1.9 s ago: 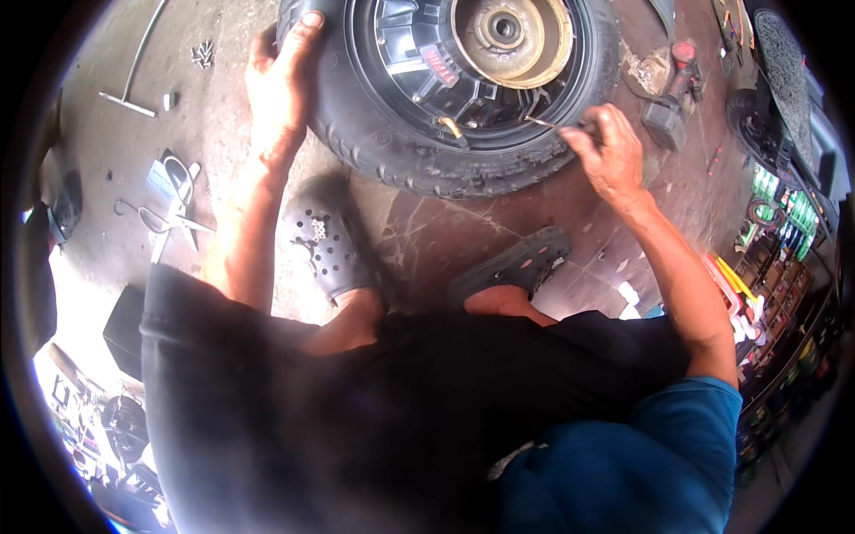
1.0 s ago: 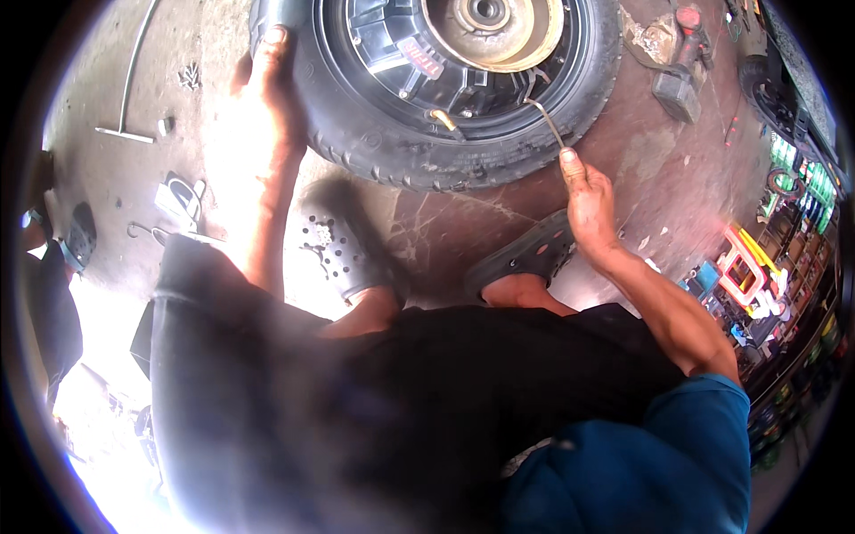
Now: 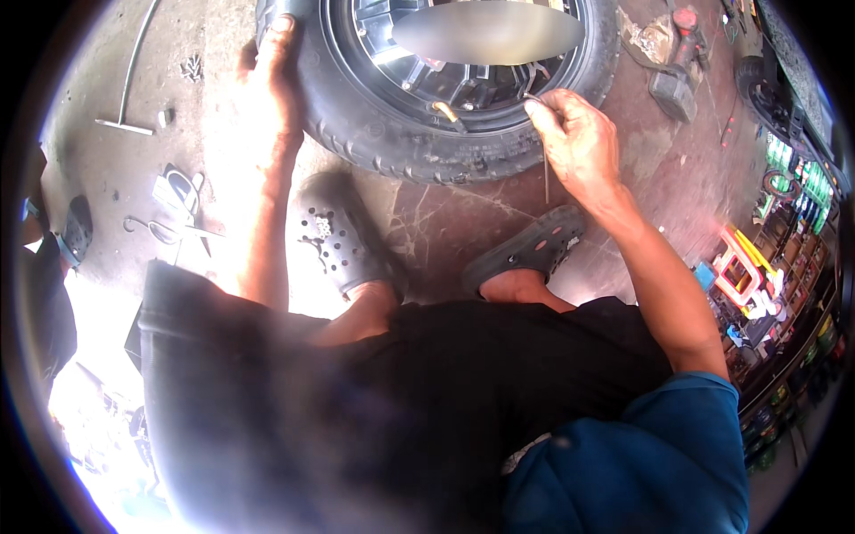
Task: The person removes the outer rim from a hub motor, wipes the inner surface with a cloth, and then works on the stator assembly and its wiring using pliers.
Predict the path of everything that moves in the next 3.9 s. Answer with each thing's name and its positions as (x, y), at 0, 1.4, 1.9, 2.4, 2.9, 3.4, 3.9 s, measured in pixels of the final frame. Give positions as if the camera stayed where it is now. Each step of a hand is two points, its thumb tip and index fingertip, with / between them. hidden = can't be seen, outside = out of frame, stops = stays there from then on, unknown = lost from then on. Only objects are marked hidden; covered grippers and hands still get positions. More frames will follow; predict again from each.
long silver Allen key: (545, 147) (484, 171) (491, 142) (439, 179) (431, 162) stops
left hand: (287, 23)/(279, 36) (287, 26)/(280, 37) (279, 22)/(286, 28) (312, 140)/(298, 119) (394, 211)/(387, 199) (392, 214)/(391, 205) (391, 221)/(393, 214)
right hand: (533, 108)/(545, 102) (476, 117)/(487, 134) (490, 115)/(495, 113) (464, 104)/(466, 123) (472, 98)/(470, 119) (470, 103)/(474, 133) (465, 102)/(479, 132)

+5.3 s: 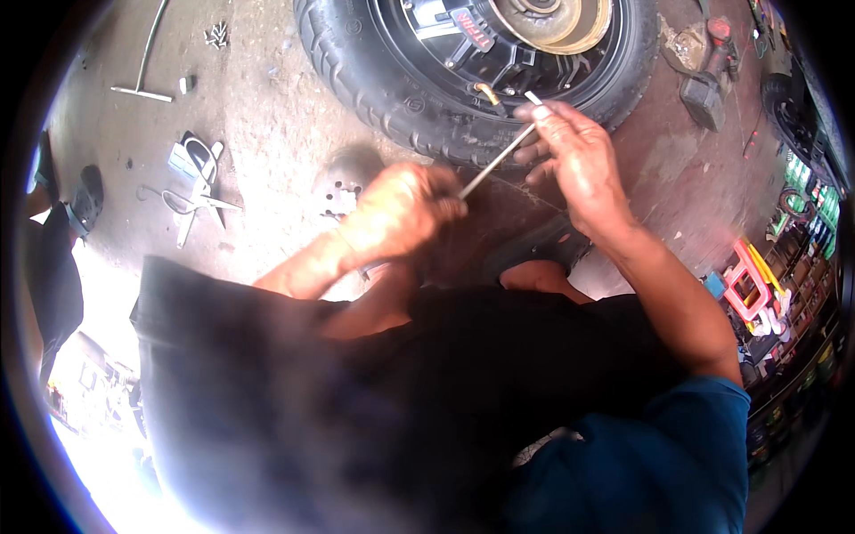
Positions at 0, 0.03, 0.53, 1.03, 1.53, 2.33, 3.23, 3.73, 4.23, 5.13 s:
long silver Allen key: (497, 160) (497, 168) (514, 155) (519, 150) (519, 151) (520, 153) (538, 145) (525, 145) (539, 158) (497, 144)
left hand: (458, 208)/(456, 210) (464, 219)/(461, 219) (509, 211)/(513, 217) (531, 219)/(539, 208) (500, 229)/(503, 212) (528, 198)/(535, 212) (535, 205)/(538, 204) (523, 209)/(525, 202) (540, 193)/(555, 197) (500, 178)/(505, 220)
right hand: (540, 112)/(521, 120) (529, 116)/(513, 126) (519, 105)/(528, 116) (512, 114)/(520, 114) (514, 109)/(521, 104) (512, 107)/(514, 118) (526, 111)/(533, 112) (521, 115)/(537, 115) (505, 105)/(524, 118) (590, 61)/(635, 91)

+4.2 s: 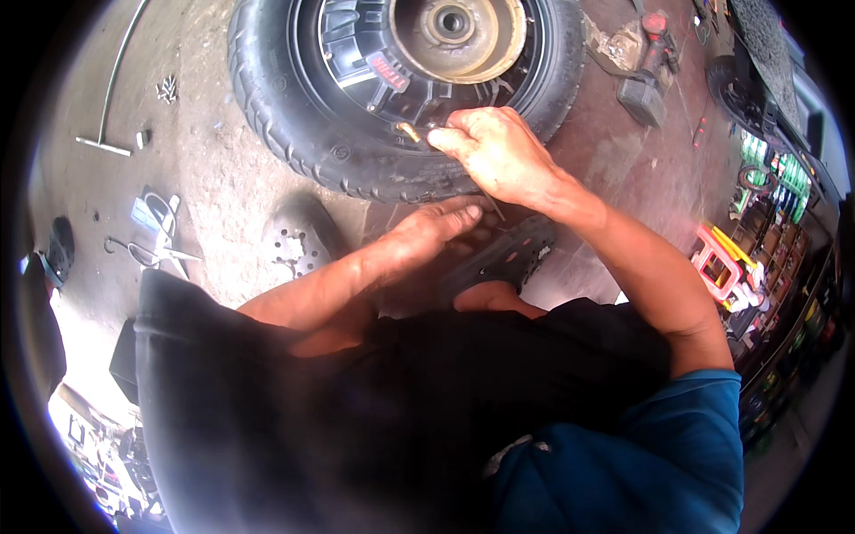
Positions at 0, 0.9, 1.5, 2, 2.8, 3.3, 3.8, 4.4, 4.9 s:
hub motor wheel with black tire: (412, 49) (412, 49) (412, 49) (412, 49) (412, 49) (420, 38) (175, 52) hidden outside
long silver Allen key: (476, 180) (446, 167) (426, 163) (433, 150) (475, 171) hidden hidden hidden (138, 206)
left hand: (481, 214)/(499, 214) (441, 203)/(451, 243) (399, 200)/(387, 247) (409, 200)/(410, 228) (434, 204)/(433, 206) (234, 35)/(255, 40) unknown
right hand: (437, 133)/(459, 142) (524, 77)/(573, 99) (527, 77)/(566, 94) (524, 87)/(569, 110) (552, 74)/(568, 93) (565, 53)/(567, 78) (449, 10)/(425, 28) unknown

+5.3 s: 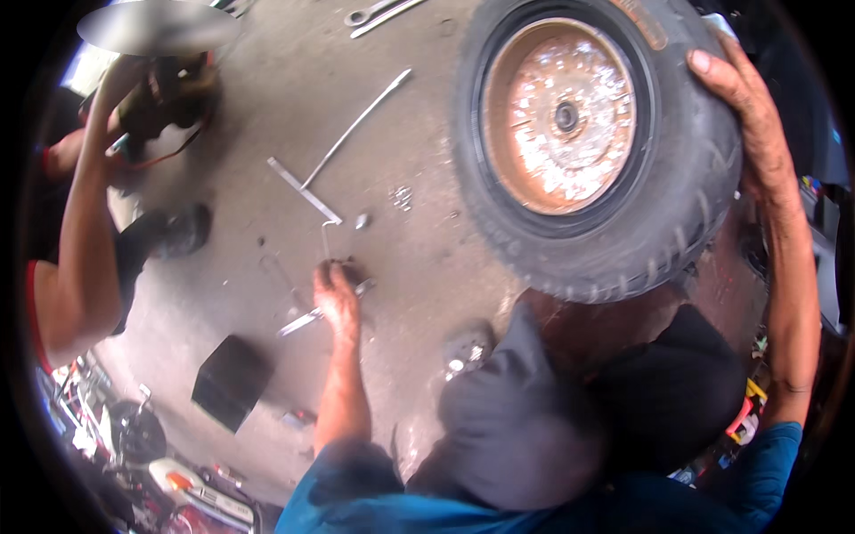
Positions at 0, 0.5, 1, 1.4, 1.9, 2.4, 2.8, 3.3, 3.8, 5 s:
hub motor wheel with black tire: (592, 133) (571, 114) (538, 57) (502, 57) outside outside outside outside outside outside
long silver Allen key: (327, 248) (275, 267) (304, 274) (307, 276) stops
left hand: (335, 267)/(333, 262) (278, 282)/(277, 281) (305, 298)/(301, 293) (302, 250)/(292, 232) (408, 86)/(438, 54) (443, 134)/(465, 119) (452, 133)/(481, 106) (438, 105)/(459, 69) (441, 124)/(467, 97) (393, 22)/(384, 35)
right hand: (699, 53)/(686, 30) outside outside outside outside outside outside outside outside unknown

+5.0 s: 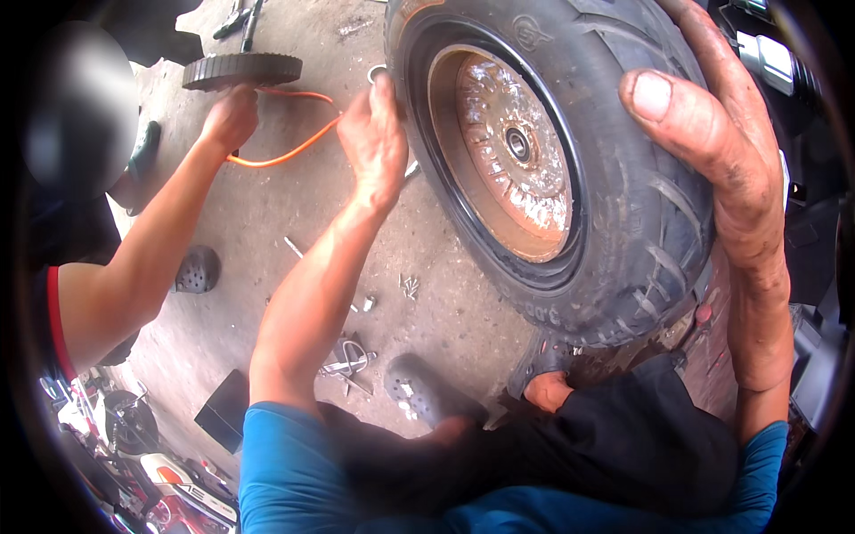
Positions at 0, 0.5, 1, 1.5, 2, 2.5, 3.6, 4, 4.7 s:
hub motor wheel with black tire: (550, 154) (519, 141) (527, 139) (514, 127) (531, 134) (600, 170) (543, 172) (539, 169) (511, 189)
olive-brown cloth: (158, 29) (158, 29) (158, 29) hidden (108, 41) (347, 196) (487, 236) (445, 178) (544, 177)
left hand: (410, 92)/(399, 103) (338, 214)/(340, 197) (132, 62)/(120, 82) (124, 64)/(109, 102) (152, 45)/(152, 35) (278, 119)/(294, 93) (491, 303)/(500, 272) (456, 189)/(467, 163) (526, 153)/(551, 163)
right hand: (744, 43)/outside (659, 92)/outside (664, 104)/outside (656, 97)/(642, 1) (653, 89)/outside (616, 128)/outside (731, 188)/(717, 60) (730, 173)/(704, 43) (718, 118)/outside

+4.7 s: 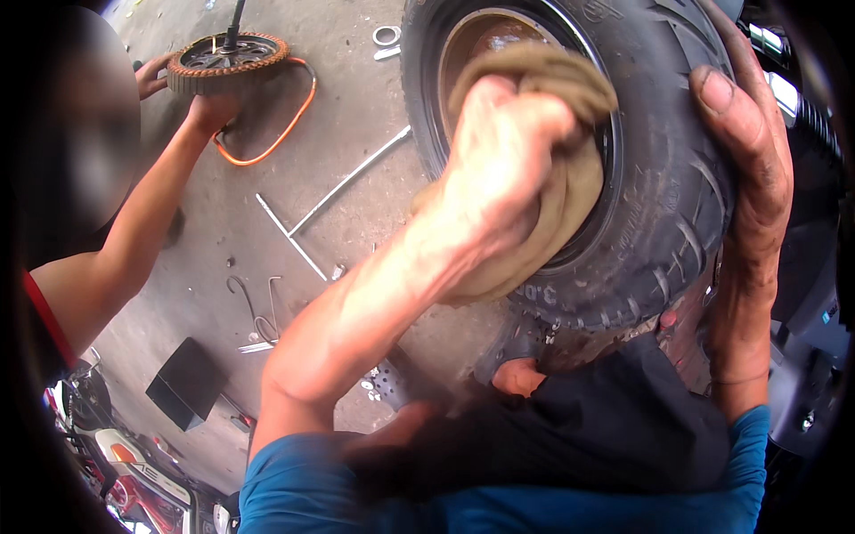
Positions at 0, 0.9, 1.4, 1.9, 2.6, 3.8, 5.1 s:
hub motor wheel with black tire: (568, 133) (560, 122) (573, 124) (562, 124) (552, 123) (572, 123) (570, 138)
olive-brown cloth: (541, 160) (526, 168) (506, 91) (457, 145) (473, 75) (461, 101) (509, 193)
left hand: (564, 115)/(586, 129) (555, 203)/(584, 185) (496, 99)/(527, 67) (459, 107)/(464, 118) (497, 38)/(510, 30) (412, 95)/(402, 74) (498, 192)/(500, 184)
right hand: (784, 91)/outside (733, 73)/(704, 27) (739, 72)/(706, 30) (729, 66)/(719, 30) (708, 52)/(700, 9) (739, 58)/(696, 3) (748, 68)/outside

